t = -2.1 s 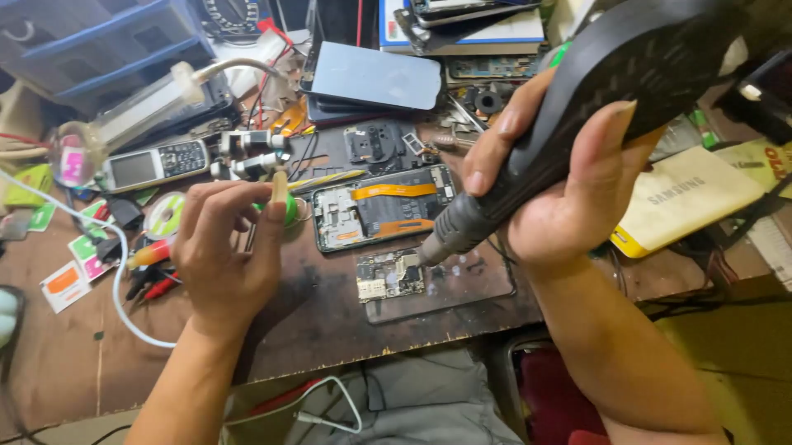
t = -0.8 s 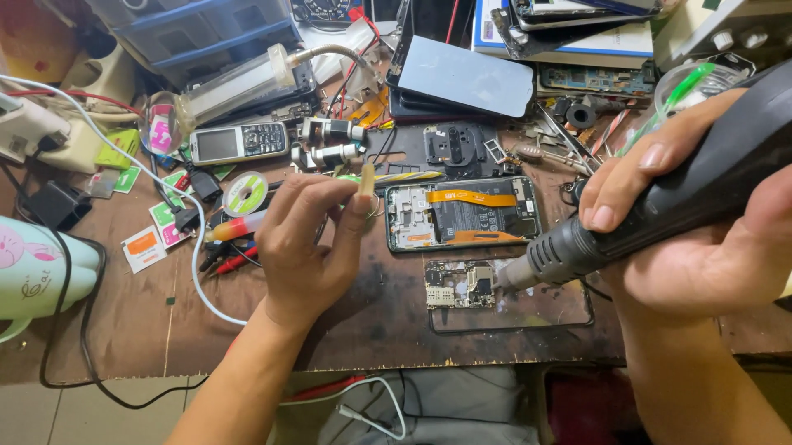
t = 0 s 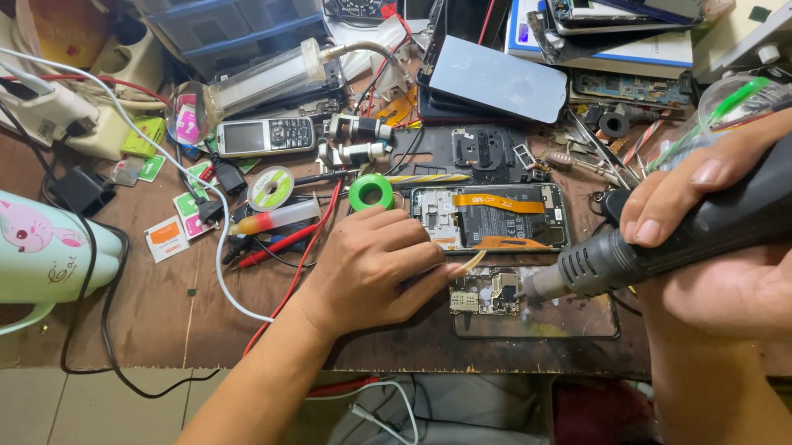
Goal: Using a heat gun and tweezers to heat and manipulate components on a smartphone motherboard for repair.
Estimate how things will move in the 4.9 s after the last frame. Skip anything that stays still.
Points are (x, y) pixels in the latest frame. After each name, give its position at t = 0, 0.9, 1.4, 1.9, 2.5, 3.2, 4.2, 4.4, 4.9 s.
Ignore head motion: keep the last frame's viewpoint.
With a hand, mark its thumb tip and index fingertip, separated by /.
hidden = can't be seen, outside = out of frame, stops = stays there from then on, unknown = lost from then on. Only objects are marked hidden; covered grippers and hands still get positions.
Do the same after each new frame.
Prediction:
black heat gun: (693, 222) (720, 214) (735, 224) (755, 219) outside outside (774, 216) (764, 217) (738, 221)
metal tweezers: (600, 147) (600, 147) (600, 147) (600, 147) (615, 108) (633, 57) (385, 340) (372, 337) (345, 293)
left hand: (466, 264)/(418, 271) (455, 244)/(432, 251) (538, 162)/(555, 143) (595, 171)/(619, 145) (594, 145)/(654, 159) (664, 69)/(670, 47) (337, 370)/(379, 243) (388, 328)/(358, 228) (401, 271)/(430, 260)
right hand: outside/(719, 182) outside/(734, 174) outside/(730, 190) outside/(729, 195) outside/(736, 197) outside/(741, 200) outside/(729, 196) outside/(722, 194) outside/(705, 185)

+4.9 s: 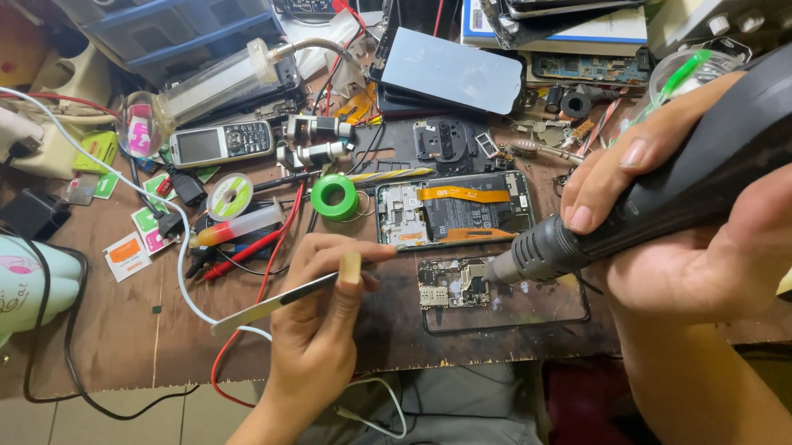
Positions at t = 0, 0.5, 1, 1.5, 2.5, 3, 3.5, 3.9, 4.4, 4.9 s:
black heat gun: (662, 192) (664, 190) (682, 198) (693, 204) (678, 207) (673, 208) stops
metal tweezers: (297, 294) (377, 278) (391, 286) (392, 303) (397, 300) stops
left hand: (352, 268)/(386, 253) (426, 294)/(399, 269) (435, 293)/(427, 282) (439, 301)/(424, 303) (445, 300)/(427, 299) stops
right hand: (774, 180)/(639, 157) (785, 190)/(661, 161) outside/(659, 165) outside/(669, 174) outside/(651, 178) outside/(648, 174) outside/(646, 174) outside/(644, 174) outside/(644, 174) outside/(642, 175)

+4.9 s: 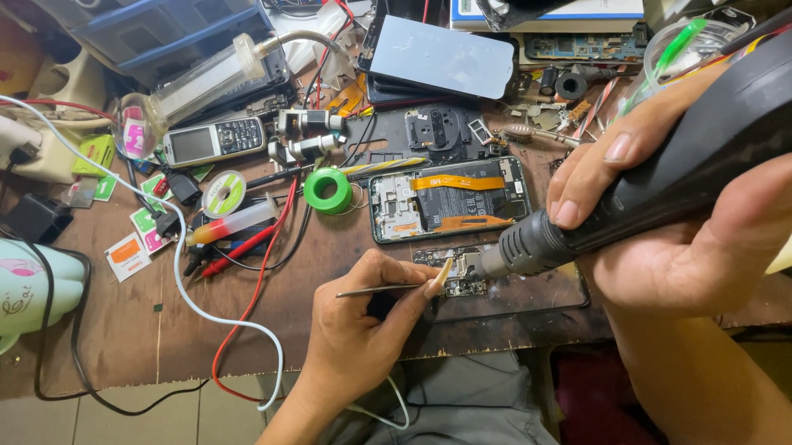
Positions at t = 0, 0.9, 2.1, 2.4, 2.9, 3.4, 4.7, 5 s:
black heat gun: (648, 182) (652, 180) (649, 182) (666, 180) (716, 161) (694, 161) (635, 186) (634, 184)
right hand: (781, 178)/(623, 149) outside/(622, 149) (783, 175)/(615, 156) outside/(632, 153) outside/(631, 149) outside/(631, 143) (741, 171)/(648, 140) (742, 170)/(646, 140)

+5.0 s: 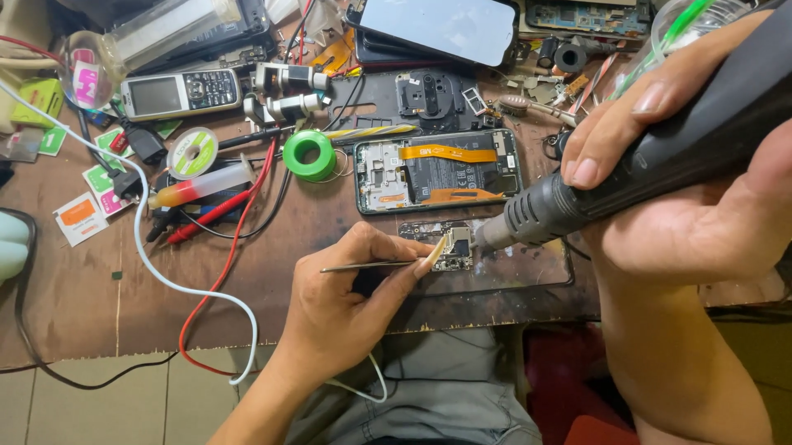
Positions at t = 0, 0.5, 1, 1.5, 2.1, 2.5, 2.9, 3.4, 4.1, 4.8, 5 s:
right hand: (788, 130)/(662, 105) (787, 131)/(669, 105) outside/(662, 103) outside/(647, 106) (788, 136)/(643, 109) (791, 139)/(643, 109) (790, 147)/(648, 113) (778, 148)/(642, 118) (782, 139)/(662, 115) (781, 141)/(672, 105) (779, 142)/(669, 105)

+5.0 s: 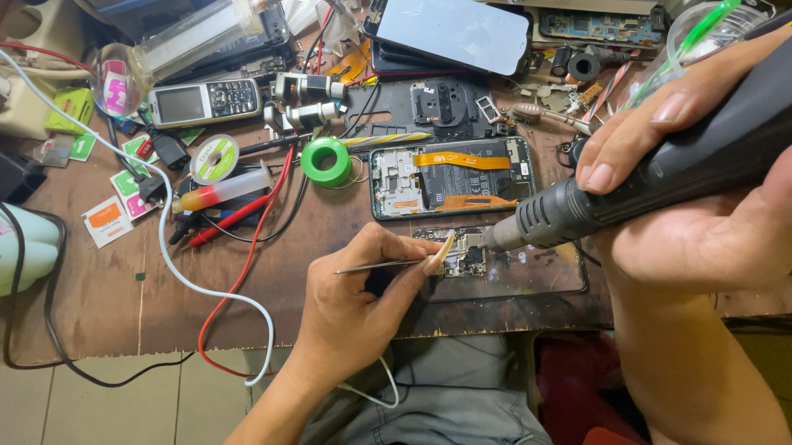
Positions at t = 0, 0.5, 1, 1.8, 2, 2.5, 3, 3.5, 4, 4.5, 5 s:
right hand: outside/(684, 115) outside/(663, 121) outside/(656, 130) outside/(663, 127) outside/(663, 126) (790, 149)/(671, 121) (791, 144)/(674, 122) (791, 150)/(661, 129) outside/(674, 121) outside/(688, 115) outside/(687, 118)

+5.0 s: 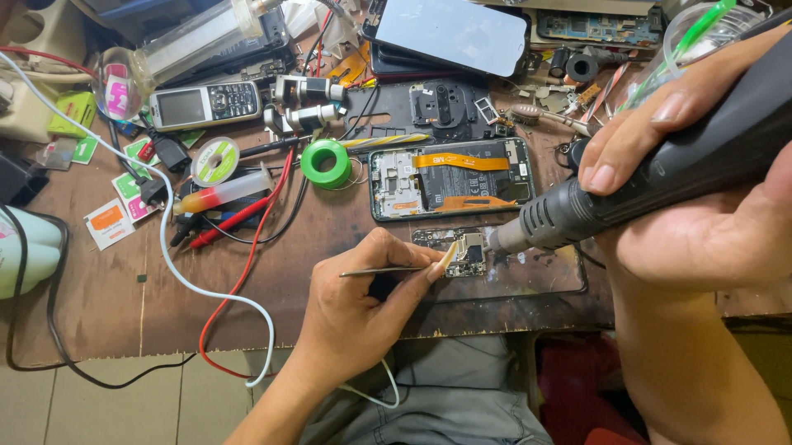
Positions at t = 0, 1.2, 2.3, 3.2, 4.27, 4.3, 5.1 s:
right hand: outside/(681, 118) (791, 144)/(683, 118) (786, 148)/(665, 127) (783, 151)/(666, 122) (790, 153)/(671, 125) (790, 152)/(671, 125) (787, 159)/(680, 122)

